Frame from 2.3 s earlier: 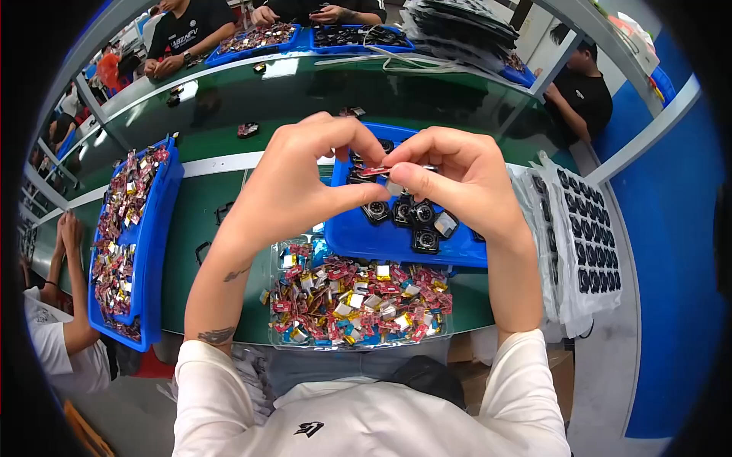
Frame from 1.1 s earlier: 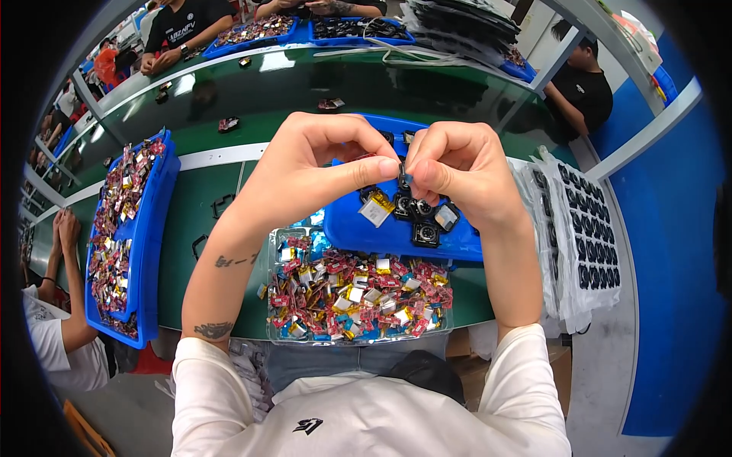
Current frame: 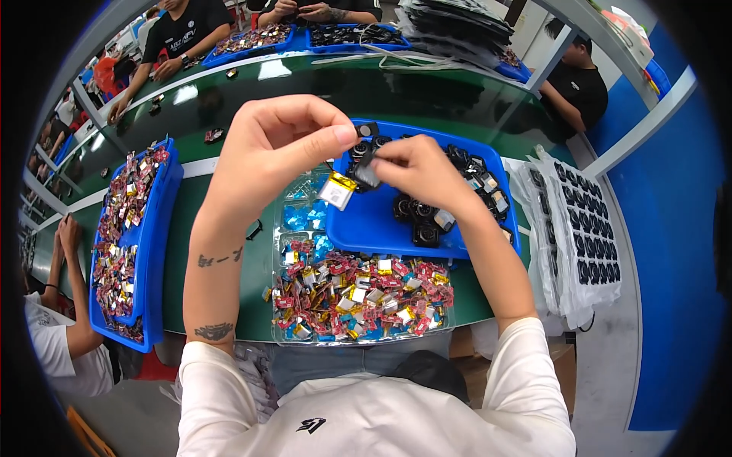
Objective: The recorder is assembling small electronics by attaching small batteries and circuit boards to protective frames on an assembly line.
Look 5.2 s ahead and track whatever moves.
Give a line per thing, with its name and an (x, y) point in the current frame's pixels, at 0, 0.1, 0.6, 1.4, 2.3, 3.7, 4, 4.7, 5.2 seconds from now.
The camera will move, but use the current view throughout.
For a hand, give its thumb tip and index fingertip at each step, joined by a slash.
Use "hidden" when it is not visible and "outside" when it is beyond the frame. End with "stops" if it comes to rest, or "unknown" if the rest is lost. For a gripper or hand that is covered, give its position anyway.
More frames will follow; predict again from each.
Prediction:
red circuit board with battery: (340, 166) (348, 159) (344, 148) (385, 138) (390, 135) (367, 97) (351, 115) stops
black plastic watch housing: (367, 168) (382, 142) (382, 144) (394, 140) (399, 134) (368, 93) (349, 113) (350, 122) (350, 122)
red circuit board with battery: hidden hidden hidden hidden hidden hidden hidden (335, 262) (372, 226)
left hand: (349, 133)/(347, 140) (358, 137)/(359, 140) (365, 139)/(357, 144) (366, 139)/(360, 139) (380, 138)/(374, 132) (356, 87)/(346, 94) (347, 107)/(325, 109) (332, 257)/(327, 249) (360, 213)/(359, 205)
right hand: (381, 176)/(371, 164) (389, 138)/(374, 118) (379, 149)/(368, 122) (404, 127)/(397, 112) (401, 129)/(407, 121) (489, 97)/(488, 76) (485, 100)/(485, 81) (403, 149)/(403, 142) (373, 199)/(353, 194)

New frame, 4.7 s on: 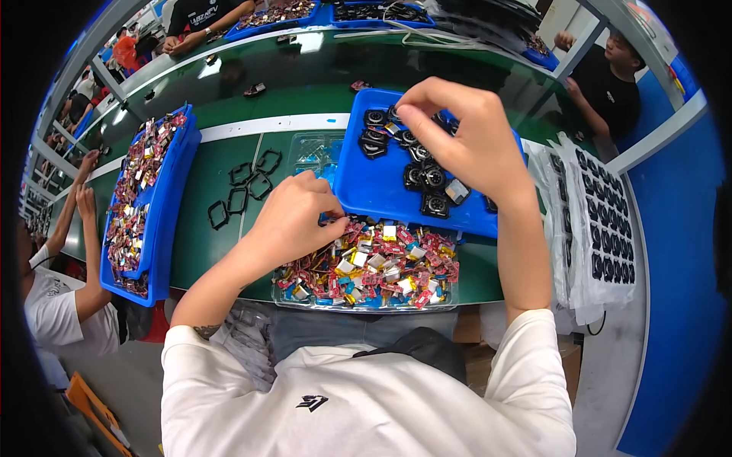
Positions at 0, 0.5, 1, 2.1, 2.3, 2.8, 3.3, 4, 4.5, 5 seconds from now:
red circuit board with battery: (341, 226) (388, 181) (386, 112) (287, 47) (325, 63) (344, 97) (324, 95) (332, 97) stops
black plastic watch housing: hidden hidden hidden hidden hidden hidden (406, 135) (378, 101) stops
red circuit board with battery: hidden (373, 198) (375, 154) (398, 135) (383, 180) stops
red circuit board with battery: hidden (378, 206) (397, 164) (400, 144) (394, 189) stops
left hand: (338, 221)/(334, 213) (362, 171)/(361, 163) (369, 122)/(371, 91) (271, 49)/(273, 52) (311, 61)/(308, 65) (367, 118)/(365, 96) (359, 106)/(353, 102) (364, 99)/(364, 102) stops
right hand: (410, 112)/(411, 105) (375, 158)/(358, 154) (393, 120)/(384, 128) (399, 127)/(392, 116) (386, 124)/(386, 94) (391, 118)/(396, 102) (411, 147)/(426, 135) (388, 112)/(384, 87) stops

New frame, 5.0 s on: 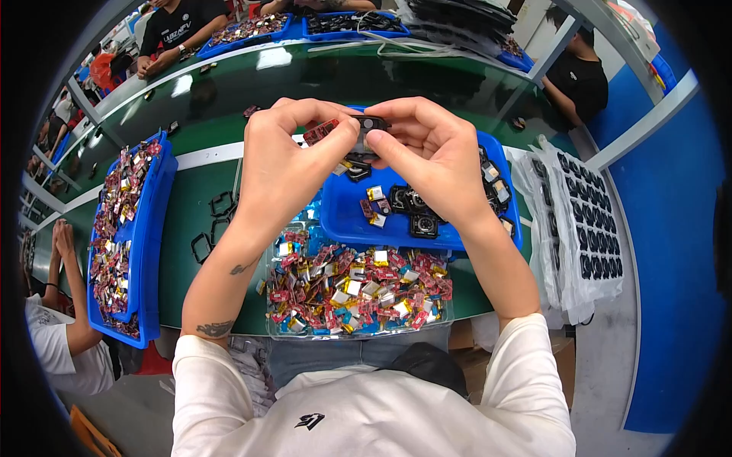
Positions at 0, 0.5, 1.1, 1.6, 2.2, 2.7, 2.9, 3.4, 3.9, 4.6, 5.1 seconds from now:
red circuit board with battery: (321, 131) (343, 142) (379, 126) (378, 119) (336, 102) (342, 111) stops
black plastic watch housing: (367, 134) (377, 135) (389, 122) (389, 117) (332, 102) (339, 111) stops
red circuit board with battery: hidden hidden hidden hidden hidden hidden (331, 262) (374, 153) (374, 152) (345, 128) (331, 136)
left hand: (349, 127)/(349, 121) (364, 133)/(361, 124) (366, 135)/(360, 130) (367, 120)/(357, 116) (330, 95)/(315, 103) (314, 189)/(299, 196) (319, 260)/(310, 248) (376, 144)/(373, 124) (354, 140)/(355, 143) (341, 126)/(332, 118) (367, 149)/(360, 143)
right hand: (373, 136)/(369, 113) (386, 123)/(383, 113) (394, 114)/(388, 99) (387, 122)/(382, 104) (468, 81)/(462, 65) (433, 94)/(426, 87) (392, 133)/(385, 113) (372, 175)/(394, 160) (394, 158)/(395, 155) (383, 149)/(376, 131) (394, 149)/(393, 148)

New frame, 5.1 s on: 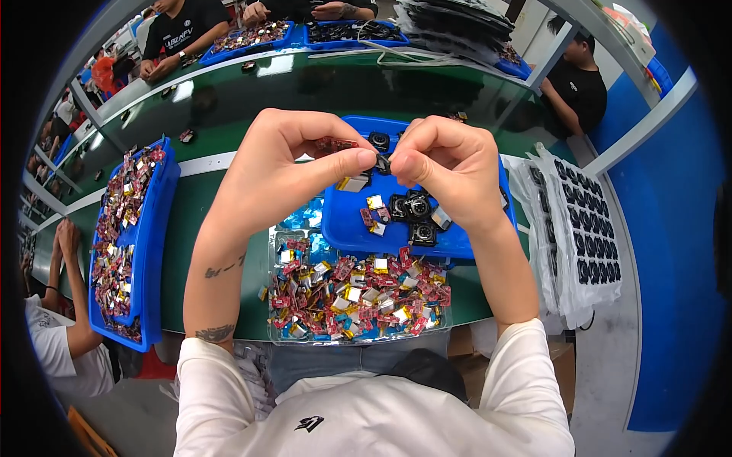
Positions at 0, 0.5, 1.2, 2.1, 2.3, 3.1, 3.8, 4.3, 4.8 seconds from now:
red circuit board with battery: (334, 147) (317, 150) (321, 136) (340, 153) (337, 154) (346, 154) (397, 141) (387, 130) (453, 102)
black plastic watch housing: (417, 207) (417, 207) (396, 145) (389, 157) (386, 158) (387, 153) (412, 137) (405, 131) (453, 93)
left hand: (368, 160)/(361, 155) (353, 162)/(342, 162) (351, 137)/(345, 142) (366, 153)/(361, 153) (367, 150)/(364, 153) (365, 145)/(363, 139) (386, 154)/(376, 155) (377, 139)/(369, 139) (328, 105)/(330, 102)
right hand: (394, 160)/(394, 159) (418, 184)/(414, 158) (391, 146)/(393, 127) (375, 161)/(367, 142) (372, 163)/(364, 143) (384, 145)/(365, 129) (408, 126)/(399, 109) (396, 135)/(395, 115) (465, 91)/(461, 83)

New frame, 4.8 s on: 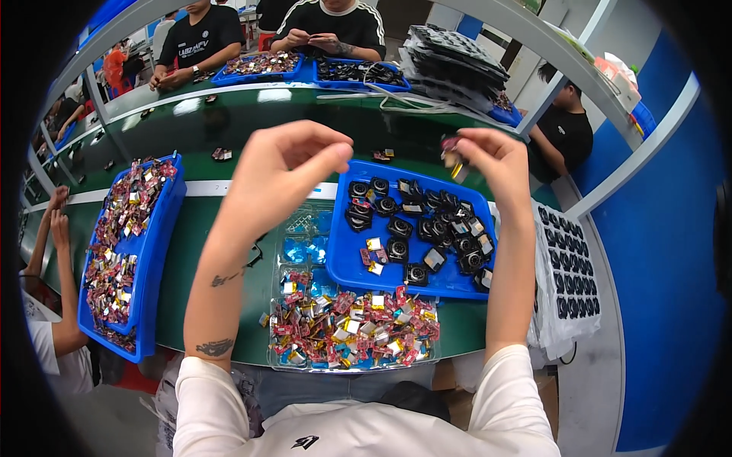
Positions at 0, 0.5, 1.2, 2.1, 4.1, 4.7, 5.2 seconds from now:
red circuit board with battery: (452, 157) (471, 176) (460, 175) stops
black plastic watch housing: (453, 149) (473, 175) (459, 176) stops
red circuit board with battery: (368, 252) (368, 252) (373, 245) (378, 187) (311, 173) (332, 177) (352, 186)
black plastic watch housing: hidden hidden hidden hidden (412, 195) (388, 169) (394, 177)
left hand: (349, 154)/(348, 150) (316, 136)/(311, 135) (351, 183)/(341, 175) (371, 180)/(364, 173) (348, 170)/(340, 172) (362, 175)/(359, 174) (371, 180)/(371, 178)
right hand: (462, 144)/(458, 136) (479, 173)/(484, 176) (379, 241)/(381, 233) (392, 197)/(386, 189) (415, 197)/(416, 182) (391, 163)/(393, 144) (390, 181)/(383, 153)

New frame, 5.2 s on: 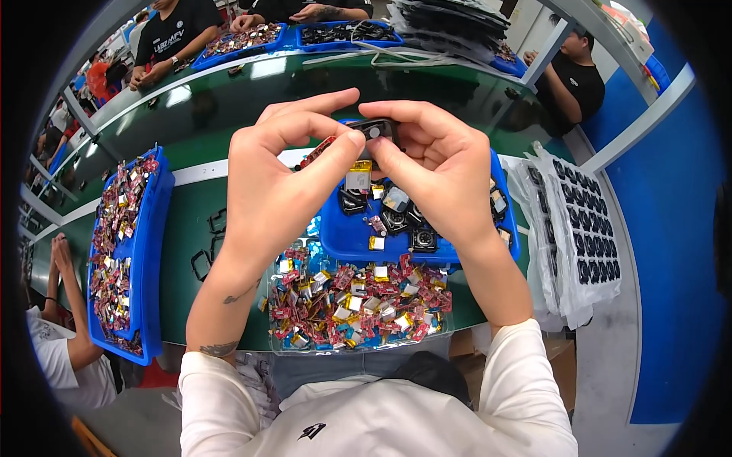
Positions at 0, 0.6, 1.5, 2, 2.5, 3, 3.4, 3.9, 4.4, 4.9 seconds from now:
red circuit board with battery: (319, 152) (317, 154) (382, 144) (376, 131) (378, 176) (472, 130) (468, 133) (450, 143) hidden hidden
red circuit board with battery: (377, 231) (377, 231) (377, 231) (377, 231) (377, 231) (377, 231) (377, 231) (378, 220) (382, 136) (382, 139)
black plastic watch housing: (375, 135) (372, 140) (397, 136) (389, 129) (382, 161) (475, 128) (469, 131) (450, 144) hidden hidden
left hand: (353, 141)/(353, 140) (349, 138)/(350, 139) (372, 154)/(366, 151) (371, 140)/(359, 140) (368, 167)/(361, 161) (321, 116)/(322, 114) (331, 117)/(309, 142) (345, 139)/(324, 153) (351, 151)/(346, 125) (360, 160)/(357, 148)
right hand: (377, 140)/(366, 109) (370, 145)/(361, 117) (399, 126)/(404, 110) (389, 135)/(391, 119) (392, 157)/(389, 147) (482, 122)/(487, 124) (456, 128)/(455, 120) (390, 232)/(373, 214) (385, 135)/(384, 114) (386, 140)/(382, 109)

